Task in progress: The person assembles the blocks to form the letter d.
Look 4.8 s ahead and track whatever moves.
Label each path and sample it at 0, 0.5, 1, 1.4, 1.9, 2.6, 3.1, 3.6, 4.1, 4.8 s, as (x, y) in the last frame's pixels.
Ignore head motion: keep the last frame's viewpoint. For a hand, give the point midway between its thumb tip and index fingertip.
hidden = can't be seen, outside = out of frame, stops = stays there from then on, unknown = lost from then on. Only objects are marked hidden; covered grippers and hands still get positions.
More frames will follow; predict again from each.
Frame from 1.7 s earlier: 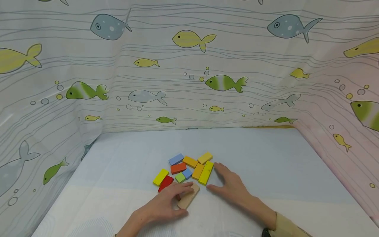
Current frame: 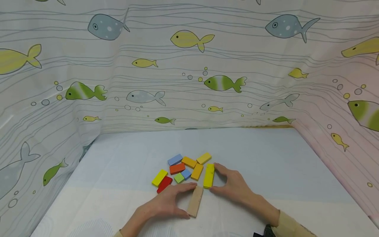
long natural wood block: (195, 201) (202, 203) (210, 204) (219, 205) (228, 208) (236, 208) stops
long yellow block: (209, 176) (214, 176) (220, 177) (227, 176) (232, 178) stops
left hand: (192, 202) (198, 203) (207, 206) (215, 206) (225, 209) (233, 209) stops
right hand: (208, 177) (214, 177) (219, 177) (225, 177) (231, 178) (235, 180) (235, 180) (235, 183) (235, 188) (234, 189)

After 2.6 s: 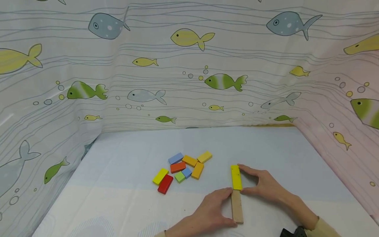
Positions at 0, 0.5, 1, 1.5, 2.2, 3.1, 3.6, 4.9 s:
left hand: (234, 208) (235, 207) (236, 207) (236, 206) (236, 206) (223, 194) (199, 178) (160, 173)
right hand: (235, 179) (236, 179) (235, 182) (235, 187) stops

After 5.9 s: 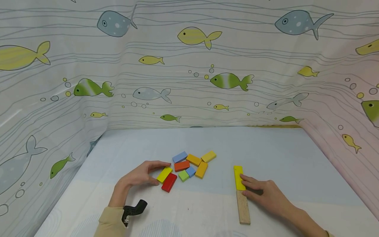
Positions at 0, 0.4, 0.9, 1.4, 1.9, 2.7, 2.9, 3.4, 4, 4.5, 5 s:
short bright yellow block: (165, 175) (165, 175) (163, 172) (169, 167) (181, 168) (216, 165) (221, 166) (231, 161) (235, 159) stops
left hand: (162, 175) (162, 175) (160, 172) (166, 169) (178, 170) (212, 167) (219, 168) (229, 163) (233, 159) stops

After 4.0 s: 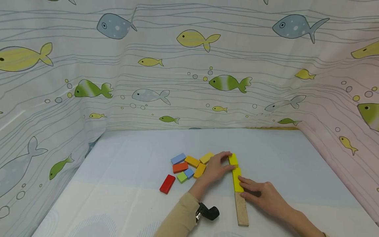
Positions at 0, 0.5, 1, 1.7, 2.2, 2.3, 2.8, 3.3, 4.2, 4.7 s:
left hand: (231, 161) (231, 160) (231, 160) (231, 159) (220, 165) (218, 167) (201, 171) (198, 176) stops

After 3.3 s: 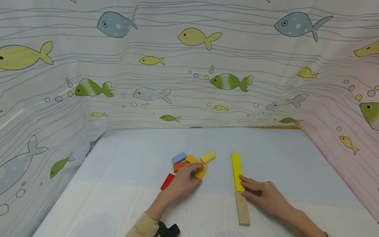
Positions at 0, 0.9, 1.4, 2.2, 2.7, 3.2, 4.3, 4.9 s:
orange block: (201, 172) (203, 175) (203, 175) (205, 175) (212, 171) (220, 168) (230, 158) (234, 151)
left hand: (199, 175) (202, 178) (201, 177) (202, 177) (209, 172) (218, 169) (228, 158) (231, 150)

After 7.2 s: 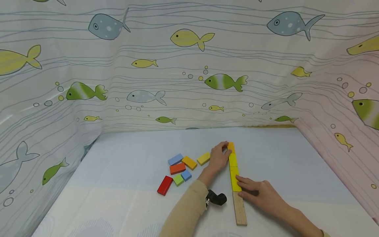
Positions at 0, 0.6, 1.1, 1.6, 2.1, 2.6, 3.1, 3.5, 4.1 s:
pale yellow block: (204, 158) (204, 158) (204, 158) (204, 158) (202, 160) (201, 162) (200, 162) (200, 162) (211, 164)
left hand: (227, 146) (225, 147) (212, 151) (200, 158) (196, 162) (195, 163) (196, 163) (196, 163) (206, 164)

